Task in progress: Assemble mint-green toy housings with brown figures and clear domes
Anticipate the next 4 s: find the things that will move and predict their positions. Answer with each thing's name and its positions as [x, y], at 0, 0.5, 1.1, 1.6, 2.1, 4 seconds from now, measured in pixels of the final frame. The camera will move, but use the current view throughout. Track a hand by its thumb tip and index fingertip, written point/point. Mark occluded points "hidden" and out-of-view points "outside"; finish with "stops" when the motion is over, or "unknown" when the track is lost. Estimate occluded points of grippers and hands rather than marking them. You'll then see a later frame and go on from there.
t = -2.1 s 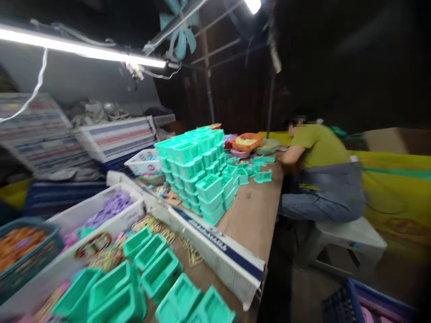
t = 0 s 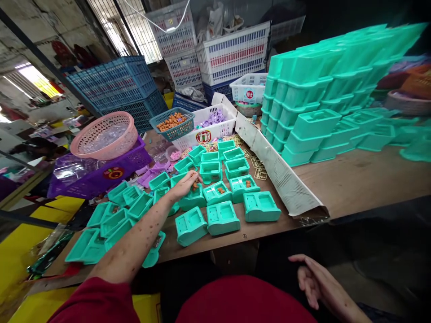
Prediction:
left hand: [199, 174]/[200, 180] [193, 189]/[196, 193] [221, 205]/[222, 195] [194, 191]/[192, 189] [201, 193]/[198, 194] unknown
right hand: [303, 257]/[289, 261] [304, 258]/[291, 261] [300, 258]/[288, 260] [302, 257]/[289, 260] [304, 257]/[290, 259] [296, 245]/[288, 257]

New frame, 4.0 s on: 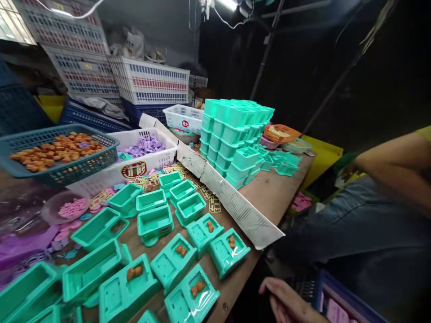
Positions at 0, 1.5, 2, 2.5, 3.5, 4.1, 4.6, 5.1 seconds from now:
right hand: [267, 281]/[261, 296] [257, 286]/[251, 300] unknown

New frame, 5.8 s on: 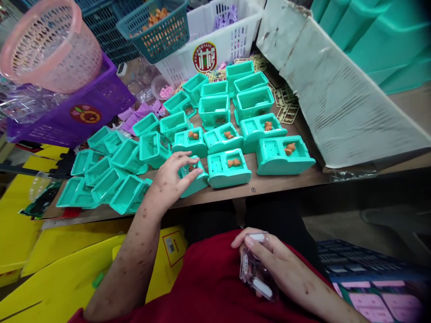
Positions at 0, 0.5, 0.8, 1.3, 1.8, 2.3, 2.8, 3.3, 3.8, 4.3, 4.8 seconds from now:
clear plastic dome with label: hidden hidden hidden hidden hidden [241, 237] [233, 227] [241, 262] [242, 158] [240, 157] [238, 156]
clear plastic domes with labels: [256, 267] [250, 268] [251, 277] [248, 268] [256, 243] [260, 251] [260, 253] [270, 263] [292, 257] [297, 251] [299, 254]
left hand: [201, 169]/[199, 163] [200, 169]/[197, 162] [201, 170]/[195, 158] [201, 174]/[193, 167] [200, 177]/[191, 158] [242, 240]/[247, 223] [235, 234]/[243, 214] [236, 272]/[270, 250] [237, 166]/[246, 149] [245, 166]/[243, 160] [248, 161]/[244, 154]
right hand: [244, 235]/[234, 247] [240, 236]/[231, 246] [240, 245]/[230, 255] [237, 234]/[228, 247] [252, 219]/[238, 227] [254, 222]/[243, 225] [250, 224]/[239, 236] [256, 235]/[247, 251] [280, 223]/[263, 231] [288, 219]/[268, 229] [290, 220]/[270, 228]

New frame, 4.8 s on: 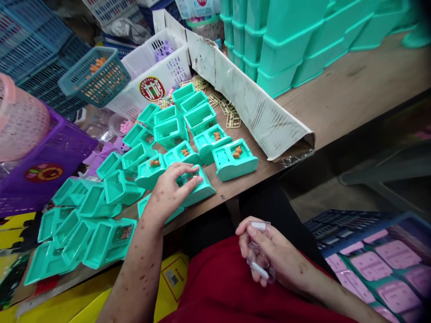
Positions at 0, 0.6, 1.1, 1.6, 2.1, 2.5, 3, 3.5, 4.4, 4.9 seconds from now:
clear plastic dome with label: hidden hidden hidden [211, 223] [228, 227] [249, 189] [238, 150] [241, 148] [238, 146] [237, 145]
clear plastic domes with labels: [260, 251] [252, 247] [243, 239] [245, 248] [260, 234] [299, 223] [295, 215] [290, 217] [284, 232] [282, 236]
left hand: [201, 177]/[199, 170] [201, 178]/[199, 171] [215, 221]/[220, 198] [207, 223]/[202, 197] [225, 234]/[239, 207] [245, 196]/[257, 171] [247, 152]/[242, 143] [251, 150]/[241, 148] [249, 150]/[244, 139] [247, 151]/[241, 143]
right hand: [245, 222]/[237, 234] [239, 220]/[231, 231] [245, 222]/[231, 221] [241, 234]/[226, 244] [253, 224]/[236, 224] [289, 212]/[266, 201] [287, 208]/[266, 202] [283, 210]/[261, 208] [279, 222]/[249, 224] [278, 227]/[247, 227]

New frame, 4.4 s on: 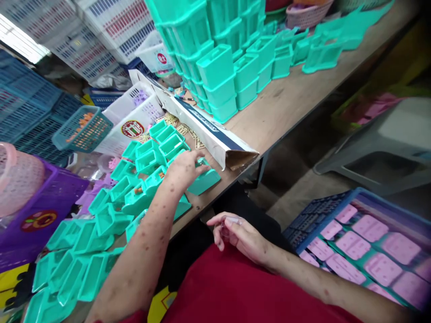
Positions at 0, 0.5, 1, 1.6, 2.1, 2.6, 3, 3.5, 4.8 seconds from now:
clear plastic domes with labels: [231, 224] [229, 229] [231, 231] [222, 220] [180, 239] [154, 243] [117, 195] [127, 194] [134, 189]
left hand: [208, 166]/[205, 158] [207, 167]/[204, 161] [206, 185]/[209, 172] [203, 190]/[207, 172] [173, 240]/[177, 223] [160, 247]/[162, 232] [120, 194]/[119, 189] [133, 195]/[135, 188] [145, 193]/[143, 190]
right hand: [224, 218]/[208, 225] [222, 221]/[206, 228] [222, 223]/[210, 231] [222, 210]/[205, 209] [195, 228]/[182, 253] [190, 229]/[183, 244] [209, 221]/[204, 235] [211, 219]/[204, 233] [208, 216]/[201, 230]

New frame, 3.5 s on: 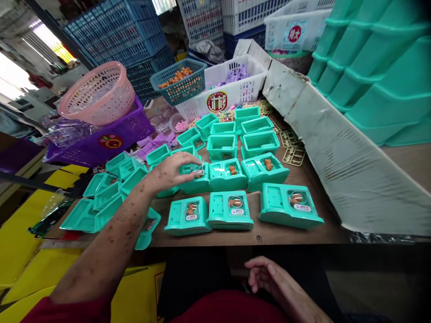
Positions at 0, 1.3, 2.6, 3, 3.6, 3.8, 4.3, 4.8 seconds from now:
clear plastic dome with label: hidden hidden hidden hidden [83, 97] [180, 247] [234, 244] [229, 168]
clear plastic dome with label: hidden hidden hidden hidden hidden hidden [259, 275] [273, 280]
left hand: [202, 175]/[203, 167] [205, 176]/[203, 170] [108, 97]/[100, 108] [102, 86]/[99, 99] [88, 110]/[98, 112] [172, 237]/[179, 238] [233, 245]/[232, 241] [228, 171]/[238, 165]

